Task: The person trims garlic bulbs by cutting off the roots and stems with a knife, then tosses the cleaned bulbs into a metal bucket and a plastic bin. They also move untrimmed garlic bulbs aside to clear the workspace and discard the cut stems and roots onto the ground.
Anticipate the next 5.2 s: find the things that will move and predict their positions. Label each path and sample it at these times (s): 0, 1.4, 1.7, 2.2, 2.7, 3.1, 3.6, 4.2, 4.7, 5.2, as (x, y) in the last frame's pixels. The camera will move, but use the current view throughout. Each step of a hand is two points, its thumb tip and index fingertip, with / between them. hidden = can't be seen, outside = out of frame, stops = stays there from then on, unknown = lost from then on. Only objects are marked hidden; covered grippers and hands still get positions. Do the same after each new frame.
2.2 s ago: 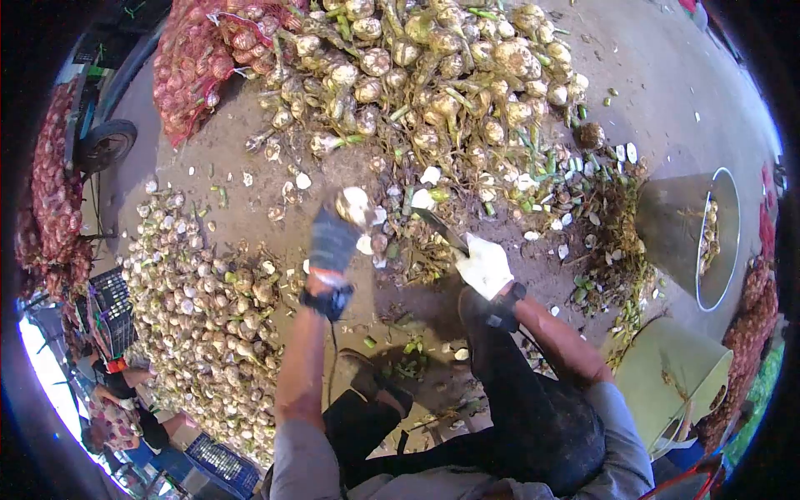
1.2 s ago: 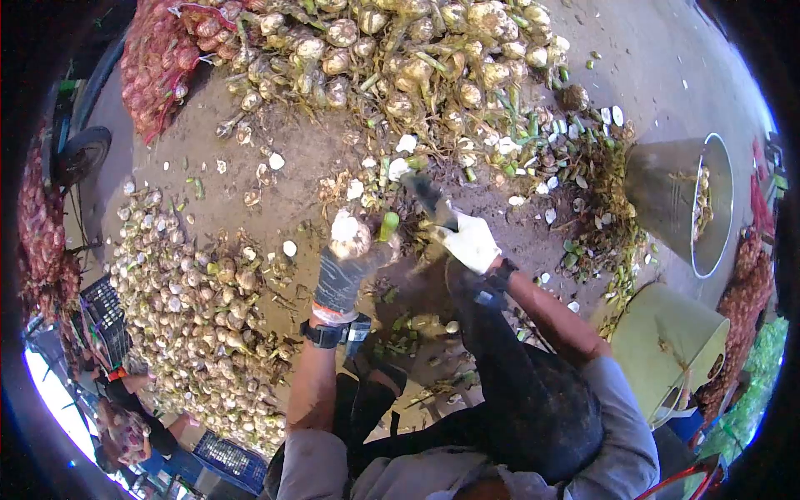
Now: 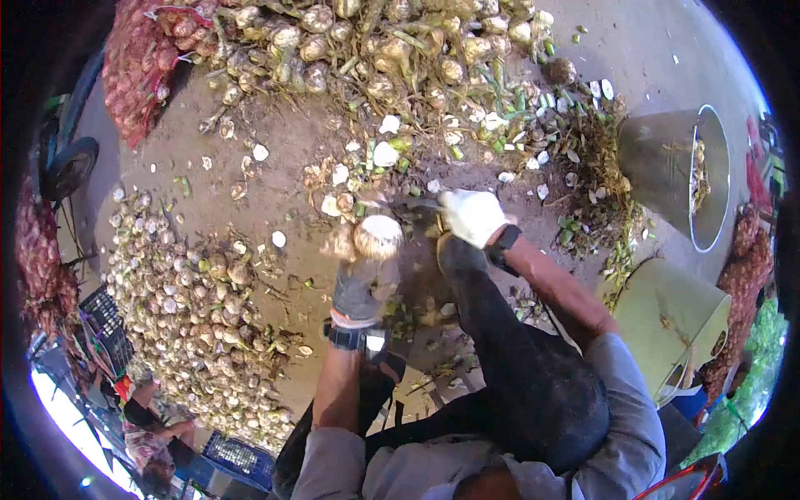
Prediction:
cleaver knife: (410, 203) (359, 193) (385, 203) (389, 222) (393, 243) (445, 184) (462, 161) (390, 187) (430, 197) (428, 357)
garlic bulb: hidden (320, 209) (342, 248) (399, 226) (382, 231) (367, 188) (390, 5) (342, 199) (351, 248) (337, 399)
garlic bulb: hidden hidden hidden hidden hidden hidden outside (385, 173) (396, 229) (413, 386)
left hand: (372, 259)/(376, 248) (332, 213)/(332, 200) (347, 247)/(343, 231) (401, 254)/(393, 225) (406, 253)/(402, 233) (384, 194)/(375, 162) (388, 21)/outside (393, 206)/(380, 181) (396, 252)/(385, 223) (397, 396)/(410, 358)
right hand: (448, 216)/(450, 208) (385, 204)/(394, 197) (405, 214)/(413, 207) (398, 224)/(399, 206) (431, 242)/(434, 231) (455, 211)/(463, 203) (465, 191)/(471, 182) (444, 196)/(440, 172) (452, 220)/(463, 214) (462, 365)/(475, 347)

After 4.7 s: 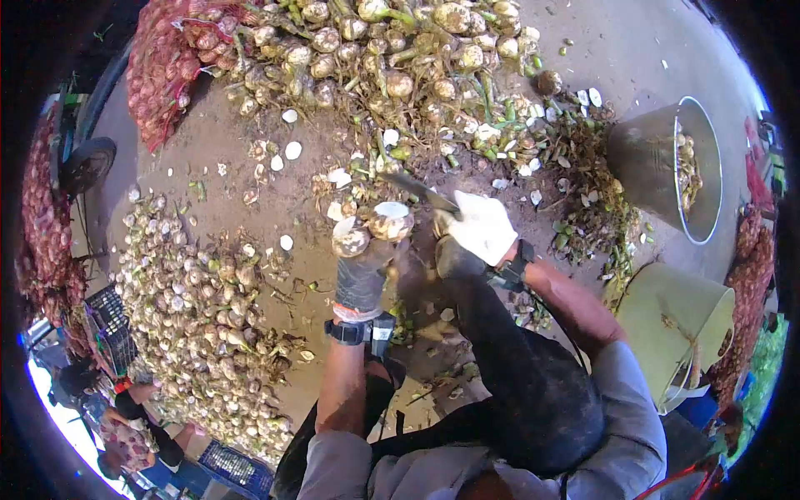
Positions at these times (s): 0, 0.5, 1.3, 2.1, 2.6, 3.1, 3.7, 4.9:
cleaver knife: (422, 194) (413, 321) (481, 254) (518, 145) (477, 152) (460, 180) (488, 140) (483, 190)
garlic bulb: (350, 237) (326, 361) hidden hidden hidden hidden hidden hidden
garlic bulb: (391, 221) (398, 351) hidden hidden hidden hidden hidden hidden
garlic bulb: hidden hidden hidden hidden hidden (440, 200) (476, 205) hidden
left hand: (390, 241)/(382, 217) (382, 356)/(395, 320) (329, 449)/(334, 445) (474, 380)/(485, 373) (420, 201)/(403, 184) (454, 200)/(448, 196) (493, 230)/(474, 197) (311, 224)/(324, 201)
right hand: (442, 213)/(453, 209) (446, 331)/(457, 313) (515, 294)/(515, 264) (516, 183)/(519, 177) (487, 183)/(492, 177) (476, 190)/(485, 188) (483, 184)/(480, 177) (505, 202)/(510, 196)

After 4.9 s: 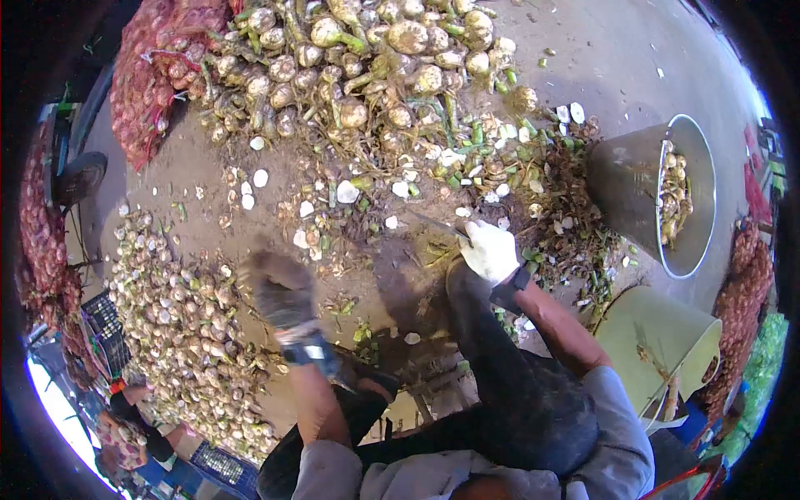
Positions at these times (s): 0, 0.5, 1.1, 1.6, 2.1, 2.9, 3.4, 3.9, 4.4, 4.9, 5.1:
cleaver knife: (438, 225) (443, 212) (464, 203) (480, 196) (385, 220) (404, 213) (419, 233) (440, 206) (407, 208) (451, 170) (424, 194)
garlic bulb: hidden (329, 80) (483, 157) hidden hidden hidden hidden hidden hidden hidden hidden
garlic bulb: hidden hidden hidden (316, 152) (360, 235) (399, 235) (367, 264) (359, 269) (352, 273) (383, 293) (385, 298)
garlic bulb: hidden hidden hidden hidden (356, 161) (356, 161) (356, 161) (366, 164) (380, 251) (414, 217) (403, 227)
left hand: (260, 268)/(272, 246) (342, 97)/(326, 78) (467, 187)/(463, 157) (332, 165)/(317, 143) (383, 245)/(376, 219) (405, 249)/(394, 227) (350, 262)/(368, 238) (364, 170)/(366, 149) (387, 244)/(385, 221) (415, 267)/(402, 232) (417, 276)/(411, 251)
right hand: (460, 237)/(466, 230) (451, 235)/(459, 231) (462, 236)/(462, 229) (468, 229)/(467, 216) (424, 229)/(422, 216) (423, 240)/(432, 235) (438, 246)/(446, 241) (445, 231)/(451, 226) (430, 224)/(434, 214) (436, 209)/(433, 202) (419, 225)/(422, 214)

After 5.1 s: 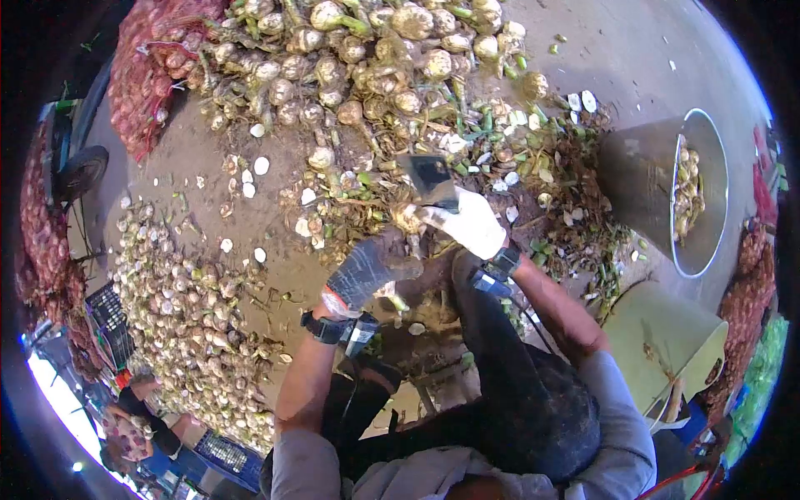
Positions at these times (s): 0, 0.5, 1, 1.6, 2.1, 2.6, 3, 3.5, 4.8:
cleaver knife: (430, 181) (392, 240) (465, 213) (441, 196) (380, 220) (422, 210) (420, 195) hidden hidden
garlic bulb: (388, 290) (387, 281) (203, 316) hidden hidden hidden hidden hidden hidden
garlic bulb: (408, 216) (385, 228) (229, 313) hidden hidden hidden hidden hidden hidden
garlic bulb: (321, 159) (321, 159) (321, 159) (321, 159) (374, 228) (386, 230) (418, 224) (222, 297) hidden
left hand: (421, 268)/(415, 241) (406, 255)/(400, 236) (215, 301)/(219, 287) (343, 168)/(324, 152) (402, 238)/(389, 209) (388, 250)/(378, 227) (424, 244)/(409, 206) (235, 296)/(246, 266) (435, 267)/(426, 245)
right hand: (424, 214)/(427, 202) (435, 245)/(426, 221) (464, 219)/(468, 210) (451, 221)/(461, 217) (419, 234)/(416, 215) (454, 227)/(456, 219) (436, 223)/(443, 220) (449, 233)/(458, 229) (442, 270)/(448, 258)

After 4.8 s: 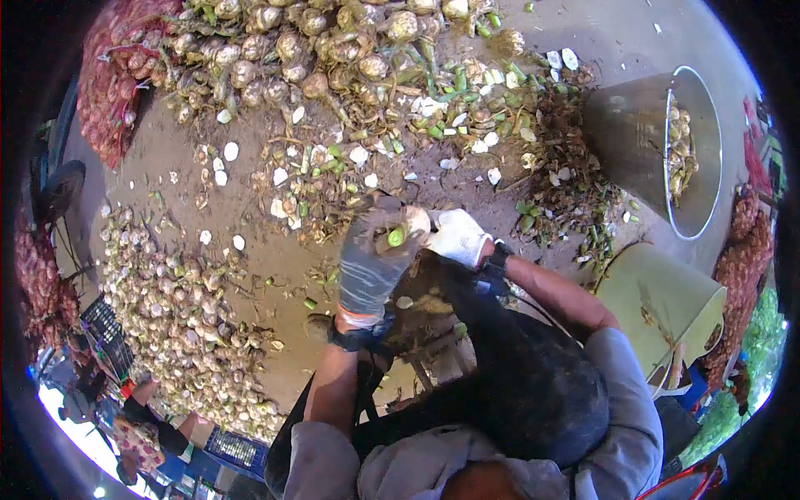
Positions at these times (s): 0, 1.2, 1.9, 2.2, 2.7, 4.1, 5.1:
cleaver knife: hidden (387, 232) (417, 195) (434, 172) (452, 155) (356, 240) outside
garlic bulb: (411, 224) (385, 234) (377, 232) (393, 56) (353, 98) (279, 287) outside
garlic bulb: hidden hidden hidden hidden (361, 67) (316, 271) outside
left hand: (412, 236)/(400, 214) (410, 245)/(400, 232) (399, 242)/(394, 221) (383, 56)/(387, 33) (357, 103)/(342, 80) (312, 294)/(309, 273) outside
right hand: (422, 239)/(428, 226) (425, 237)/(426, 226) (448, 205)/(455, 200) (449, 198)/(458, 193) (458, 184)/(463, 178) (393, 238)/(377, 222) outside

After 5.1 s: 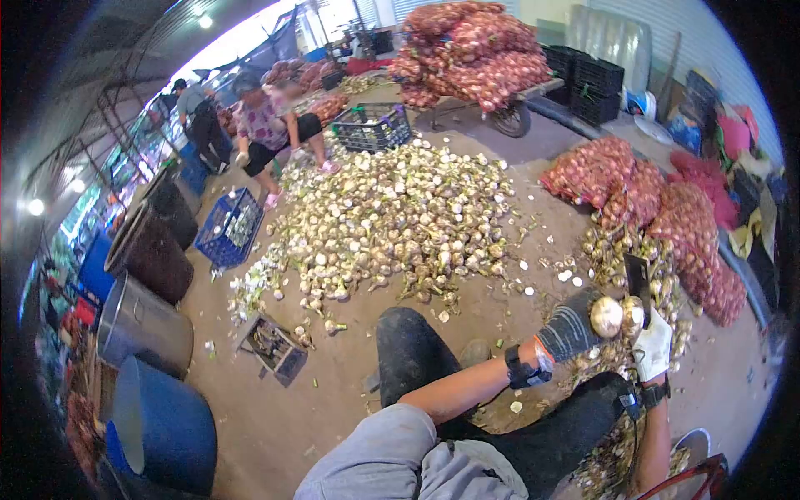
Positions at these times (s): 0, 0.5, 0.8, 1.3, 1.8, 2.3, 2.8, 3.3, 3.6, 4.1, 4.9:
cleaver knife: (638, 285) (629, 307) (622, 321) (639, 319) (653, 349) (631, 392) (596, 368) (621, 368) (610, 360) (599, 364) (612, 389)
garlic bulb: (606, 316) (536, 288) (546, 285) (514, 279) hidden hidden hidden hidden hidden hidden hidden
garlic bulb: (631, 315) (596, 320) (574, 322) (492, 265) hidden hidden hidden hidden hidden hidden hidden
garlic bulb: hidden hidden hidden hidden hidden hidden (579, 368) (617, 381) (602, 371) (583, 369) hidden
left hand: (612, 332)/(612, 306) (570, 323)/(576, 306) (563, 296)/(585, 302) (500, 256)/(515, 262) (478, 262)/(482, 254) (578, 371)/(589, 362) (585, 372)/(586, 368) (616, 379)/(622, 366) (594, 385)/(595, 372) (577, 378)/(581, 377) (600, 361)/(604, 350)
right hand: (634, 316)/(638, 305) (605, 332)/(602, 308) (626, 330)/(627, 319) (634, 339)/(639, 332) (640, 367)/(641, 369) (618, 403)/(618, 405) (599, 380)/(601, 383) (620, 382)/(613, 377) (609, 367)/(606, 375) (602, 380)/(606, 376) (606, 395)/(606, 398)

